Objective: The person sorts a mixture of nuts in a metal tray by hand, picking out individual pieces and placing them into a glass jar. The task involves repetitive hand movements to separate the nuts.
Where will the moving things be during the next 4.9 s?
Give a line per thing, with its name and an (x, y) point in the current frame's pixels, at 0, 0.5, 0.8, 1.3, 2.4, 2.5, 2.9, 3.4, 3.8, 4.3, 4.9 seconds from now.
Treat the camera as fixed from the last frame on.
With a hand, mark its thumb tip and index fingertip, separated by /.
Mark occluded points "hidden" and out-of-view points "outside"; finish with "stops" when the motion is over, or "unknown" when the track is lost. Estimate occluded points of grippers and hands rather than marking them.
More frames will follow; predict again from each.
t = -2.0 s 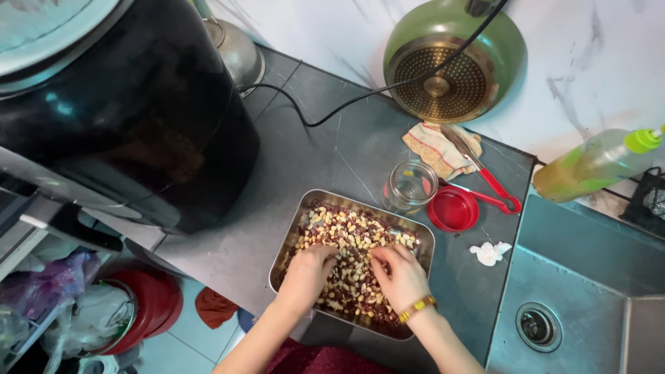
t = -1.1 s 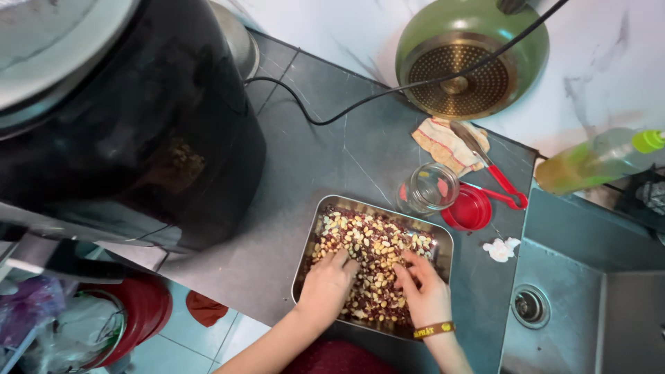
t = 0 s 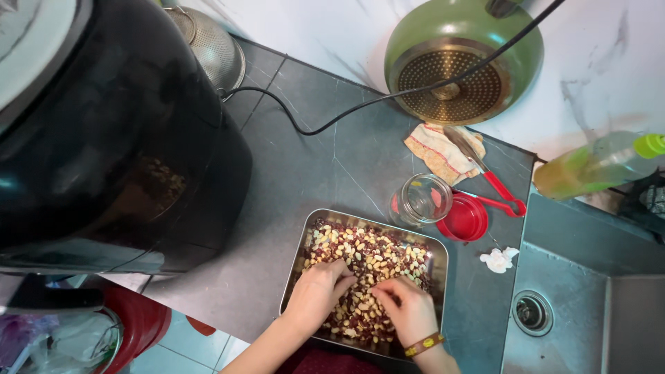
peanut: hidden hidden hidden hidden hidden hidden hidden hidden (355, 261) (372, 256) hidden
left hand: (354, 280)/(343, 282) (347, 271)/(350, 273) (347, 275)/(348, 267) (363, 274)/(368, 264) (359, 259)/(367, 256) (357, 269)/(357, 255) (345, 272)/(341, 271) (356, 264)/(347, 277) (356, 252)/(355, 269) (371, 244)/(367, 263) (357, 266)/(356, 253)
right hand: (373, 292)/(375, 290) (396, 267)/(395, 273) (378, 256)/(382, 248) (386, 274)/(388, 243) (397, 258)/(398, 248) (423, 218)/(426, 209) (380, 251)/(381, 244) (370, 269)/(373, 265) (359, 268)/(359, 257) (380, 267)/(378, 254) (423, 249)/(423, 242)

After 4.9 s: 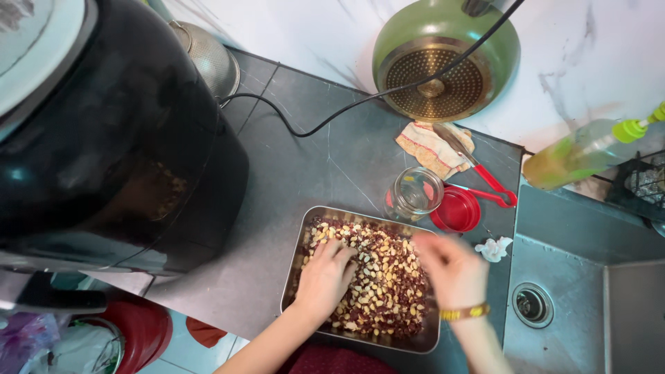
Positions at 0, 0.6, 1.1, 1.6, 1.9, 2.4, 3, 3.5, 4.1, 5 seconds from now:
left hand: (355, 265)/(354, 253) (356, 253)/(354, 245) (367, 265)/(364, 259) (377, 262)/(375, 265) (379, 255)/(376, 264) (361, 261)/(355, 255) (377, 257)/(360, 256) (375, 279)/(371, 271) (354, 265)/(354, 252) (374, 260)/(374, 274)
right hand: (417, 244)/(418, 238) (392, 255)/(392, 249) (399, 251)/(400, 252) (373, 259)/(373, 247) (404, 237)/(404, 236) (378, 254)/(380, 247) (397, 239)/(399, 236) (419, 215)/(422, 205) (365, 265)/(370, 264) (377, 268)/(373, 253)

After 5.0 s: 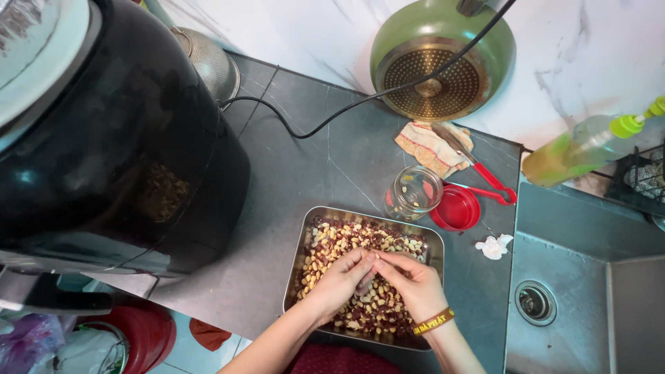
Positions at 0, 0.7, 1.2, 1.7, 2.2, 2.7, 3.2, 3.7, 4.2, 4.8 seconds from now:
left hand: (375, 258)/(374, 272) (347, 253)/(342, 246) (361, 264)/(366, 256) (352, 268)/(352, 260) (338, 267)/(333, 252) (345, 262)/(344, 262) (367, 263)/(367, 253) (363, 271)/(375, 258) (382, 256)/(377, 247) (377, 261)/(375, 277)
right hand: (377, 266)/(373, 252) (425, 206)/(421, 200) (365, 267)/(364, 250) (382, 262)/(383, 250) (426, 204)/(433, 197) (389, 262)/(389, 256) (391, 262)/(395, 259) (428, 207)/(430, 196) (379, 268)/(381, 246) (371, 276)/(377, 275)

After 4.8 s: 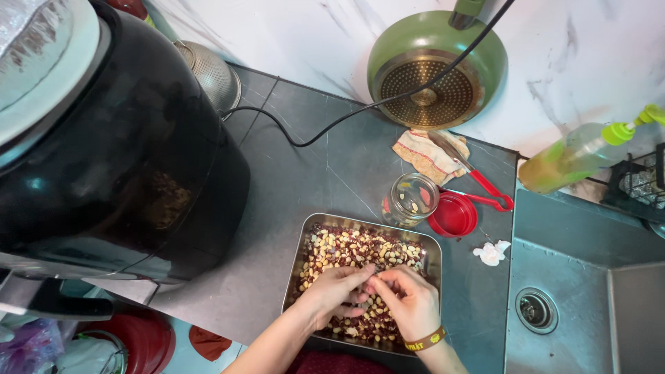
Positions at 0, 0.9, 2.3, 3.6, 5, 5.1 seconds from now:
peanut: (372, 273) (379, 276) (423, 201) hidden hidden hidden
left hand: (376, 267)/(374, 283) (380, 283)/(378, 281) (421, 203)/(416, 203) (376, 274)/(383, 264) (328, 266)/(334, 253) (328, 263)/(333, 251)
right hand: (371, 282)/(376, 281) (385, 283)/(374, 270) (395, 274)/(394, 261) (382, 280)/(374, 270) (358, 268)/(357, 261) (355, 271)/(352, 263)

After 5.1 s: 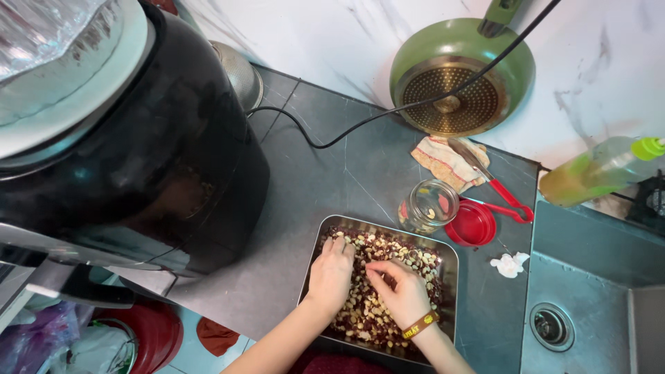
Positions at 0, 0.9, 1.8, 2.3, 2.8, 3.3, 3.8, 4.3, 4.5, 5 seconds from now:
peanut: hidden hidden (370, 271) (443, 199) hidden hidden hidden hidden hidden hidden
peanut: hidden hidden hidden hidden (367, 273) (386, 274) hidden hidden hidden hidden
left hand: (341, 264)/(347, 253) (337, 275)/(341, 261) (369, 274)/(368, 265) (328, 288)/(340, 262) (366, 270)/(365, 257) (359, 278)/(363, 259) (334, 258)/(342, 244) (373, 261)/(373, 250) (369, 265)/(375, 249) (340, 278)/(340, 273)
right hand: (369, 274)/(366, 266) (409, 258)/(407, 251) (371, 282)/(369, 272) (447, 207)/(458, 196) (369, 285)/(370, 265) (381, 279)/(387, 275) (458, 211)/(456, 196) (376, 273)/(376, 260) (379, 273)/(382, 266) (395, 260)/(395, 254)

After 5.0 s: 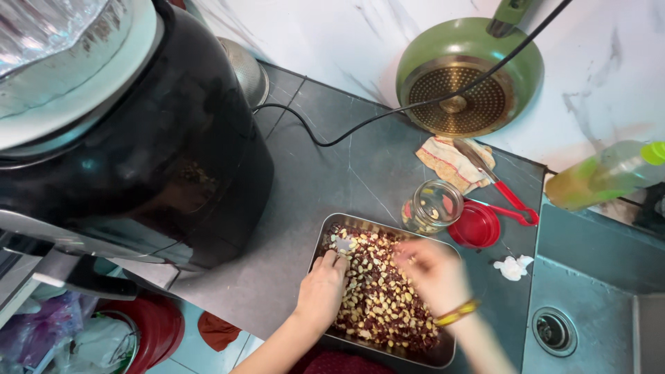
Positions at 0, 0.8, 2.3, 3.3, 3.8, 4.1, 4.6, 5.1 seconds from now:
peanut: hidden hidden (373, 277) (365, 280) (406, 246) hidden hidden hidden
left hand: (341, 275)/(342, 271) (351, 272)/(355, 268) (368, 280)/(374, 278) (353, 251)/(379, 260) (372, 275)/(374, 273) (328, 298)/(343, 276) (348, 265)/(347, 264) (363, 266)/(366, 264)
right hand: (397, 259)/(397, 253) (366, 275)/(366, 271) (378, 286)/(375, 268) (368, 284)/(366, 273) (408, 247)/(411, 240) (441, 203)/(456, 188) (359, 265)/(356, 256) (370, 269)/(366, 261)

